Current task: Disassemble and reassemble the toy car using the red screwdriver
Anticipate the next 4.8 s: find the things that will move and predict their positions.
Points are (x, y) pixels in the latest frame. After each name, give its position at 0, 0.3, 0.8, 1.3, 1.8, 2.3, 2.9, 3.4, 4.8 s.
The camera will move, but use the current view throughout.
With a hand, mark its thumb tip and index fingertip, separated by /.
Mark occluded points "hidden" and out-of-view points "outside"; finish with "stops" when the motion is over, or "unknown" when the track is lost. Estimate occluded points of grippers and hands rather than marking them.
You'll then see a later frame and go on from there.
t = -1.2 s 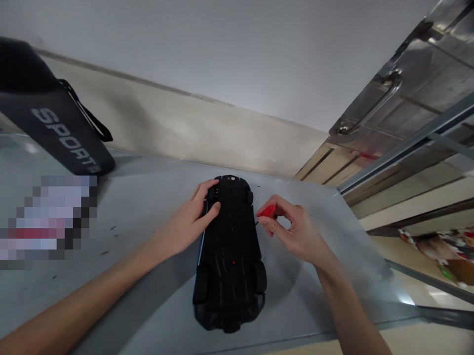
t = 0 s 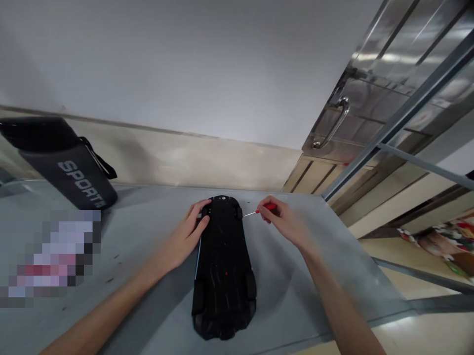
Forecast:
red screwdriver: (261, 209) (260, 218) (258, 240) stops
left hand: (208, 215)/(212, 203) (206, 213)/(208, 201) (204, 211)/(207, 201) (192, 215)/(193, 221) (193, 215)/(195, 223) (194, 217)/(196, 224) (196, 219)/(199, 225) stops
right hand: (258, 206)/(259, 213) (257, 214)/(258, 219) (258, 234)/(259, 234) (253, 213)/(256, 218) (250, 216)/(253, 221) (250, 217)/(252, 222) (249, 218)/(252, 223) (249, 218)/(252, 223) (255, 231)/(262, 234)

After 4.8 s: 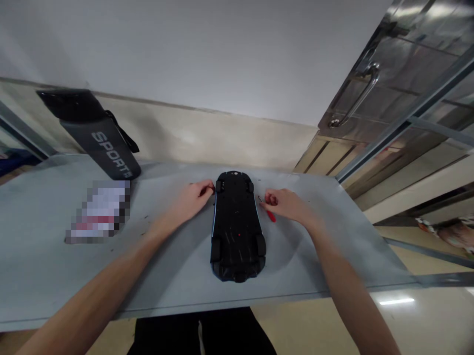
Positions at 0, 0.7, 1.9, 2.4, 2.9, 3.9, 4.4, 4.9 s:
red screwdriver: (269, 212) (266, 208) (209, 189) (211, 188) (206, 191) (211, 191) stops
left hand: (211, 189)/(214, 195) (215, 183)/(217, 175) (216, 200)/(219, 173) (218, 197)/(220, 174) (217, 198)/(220, 175) (217, 198)/(220, 174) (217, 203)/(221, 173) (217, 204)/(221, 173)
right hand: (264, 203)/(271, 206) (268, 213)/(270, 213) (209, 194)/(215, 200) (212, 190)/(217, 197) (208, 189)/(213, 198) (216, 194)/(210, 196) stops

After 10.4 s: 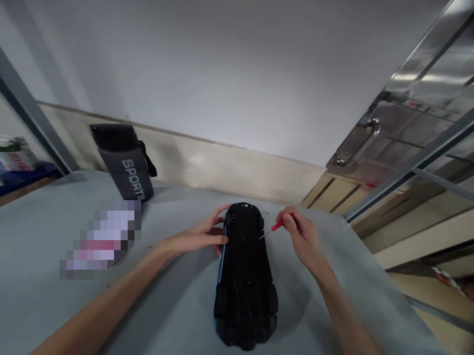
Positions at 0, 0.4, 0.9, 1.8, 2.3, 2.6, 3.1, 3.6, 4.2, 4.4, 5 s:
red screwdriver: (276, 227) (277, 235) (278, 236) (280, 237) (282, 234) stops
right hand: (281, 215)/(277, 224) (276, 223)/(277, 236) (279, 227)/(273, 229) (280, 230)/(273, 227) (275, 230)/(273, 231) (279, 228)/(274, 229) (283, 229)/(276, 229) (280, 230)/(276, 228) stops

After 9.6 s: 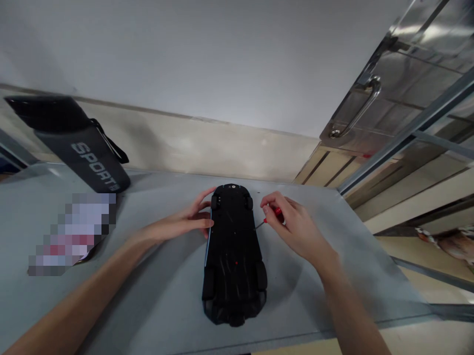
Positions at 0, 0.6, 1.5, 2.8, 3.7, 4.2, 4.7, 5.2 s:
red screwdriver: (270, 217) (269, 218) (268, 220) (271, 217) (280, 201) (282, 201) stops
left hand: (214, 222)/(219, 187) (215, 221)/(219, 187) (213, 222)/(218, 187) (210, 206)/(212, 186) (257, 229)/(253, 231) (252, 226)/(250, 234) (253, 227)/(252, 233) (191, 196)/(188, 198)
right hand: (269, 210)/(263, 209) (268, 211)/(262, 210) (266, 214)/(261, 214) (269, 209)/(264, 205) (282, 192)/(279, 185) (284, 190)/(280, 185) stops

